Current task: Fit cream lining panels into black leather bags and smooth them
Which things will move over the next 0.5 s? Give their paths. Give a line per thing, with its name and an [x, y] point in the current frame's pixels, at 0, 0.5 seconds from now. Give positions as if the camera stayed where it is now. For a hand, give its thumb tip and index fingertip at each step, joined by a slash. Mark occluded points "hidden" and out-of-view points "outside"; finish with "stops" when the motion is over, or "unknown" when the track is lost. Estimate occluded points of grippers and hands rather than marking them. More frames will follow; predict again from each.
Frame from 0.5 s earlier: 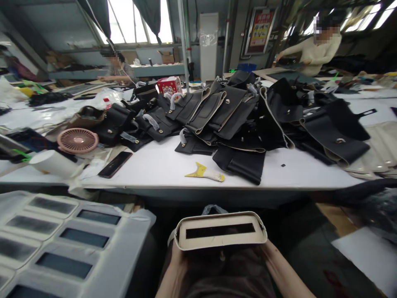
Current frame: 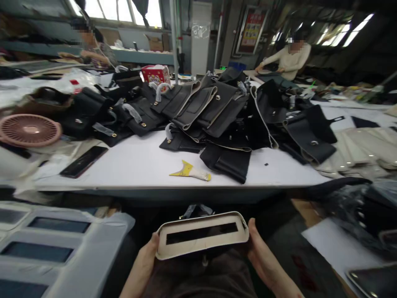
left hand: [161, 228]/[174, 232] [164, 238]/[164, 248]
right hand: [248, 219]/[231, 226] [242, 222]/[250, 241]

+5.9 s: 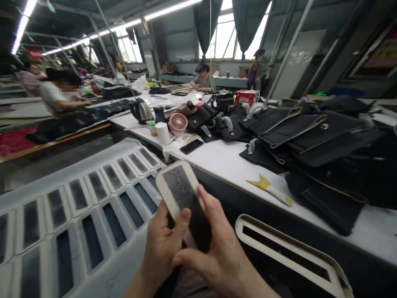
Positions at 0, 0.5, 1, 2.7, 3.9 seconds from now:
black leather bag: [288, 265] [288, 265] [288, 240] [283, 260] [285, 256]
cream panel with grey centre strip: [185, 205] [352, 220] [320, 229] [294, 254] [294, 254]
cream slotted lining frame: [288, 252] [288, 252] [279, 254] hidden hidden
left hand: [186, 210]/[184, 199] [278, 215]/[267, 169] [263, 225]/[267, 219] [238, 217]/[245, 217] unknown
right hand: [175, 263]/[200, 189] [352, 249]/[376, 203] [325, 251]/[331, 213] [269, 248]/[267, 231] [269, 251]/[267, 230]

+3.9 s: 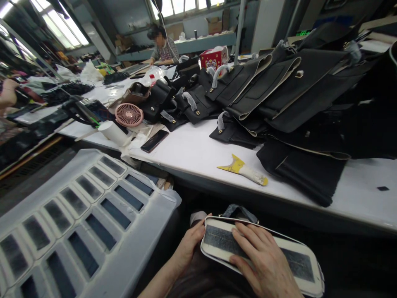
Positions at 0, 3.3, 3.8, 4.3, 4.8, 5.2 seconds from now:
cream panel with grey centre strip: [261, 254] [256, 248] [256, 249] [250, 246] [254, 253] [255, 253]
right hand: [235, 254]/[232, 231] [305, 238]/[292, 249] [333, 281]/[308, 263] [331, 277]/[309, 271] [330, 276]/[318, 287] [323, 262]/[312, 257]

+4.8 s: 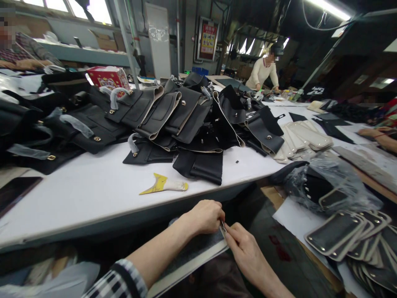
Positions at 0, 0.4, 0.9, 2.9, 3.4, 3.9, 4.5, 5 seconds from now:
black leather bag: [189, 265] [190, 261] [186, 259] [191, 251] [192, 255] [191, 259] [187, 268] [172, 274]
cream panel with grey centre strip: [186, 257] [187, 256] [184, 254] [190, 248] [191, 249] [190, 253] [187, 255] [172, 268]
left hand: [219, 221]/[224, 224] [216, 220]/[223, 222] [210, 219]/[219, 215] [204, 231]/[211, 218] [205, 232]/[212, 220] [210, 241]/[211, 220] [135, 243]/[140, 243] unknown
right hand: [225, 230]/[224, 242] [221, 224]/[219, 225] [214, 224]/[210, 224] unknown

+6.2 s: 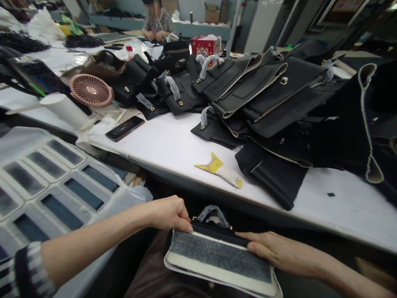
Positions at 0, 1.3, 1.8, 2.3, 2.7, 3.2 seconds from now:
black leather bag: [220, 252] [220, 265] [220, 262] [220, 267] [219, 264] [216, 266]
left hand: [191, 230]/[185, 235] [252, 286]/[245, 294] [250, 280]/[245, 289] [251, 283]/[246, 292] [249, 283]/[246, 291] [219, 282]/[218, 292]

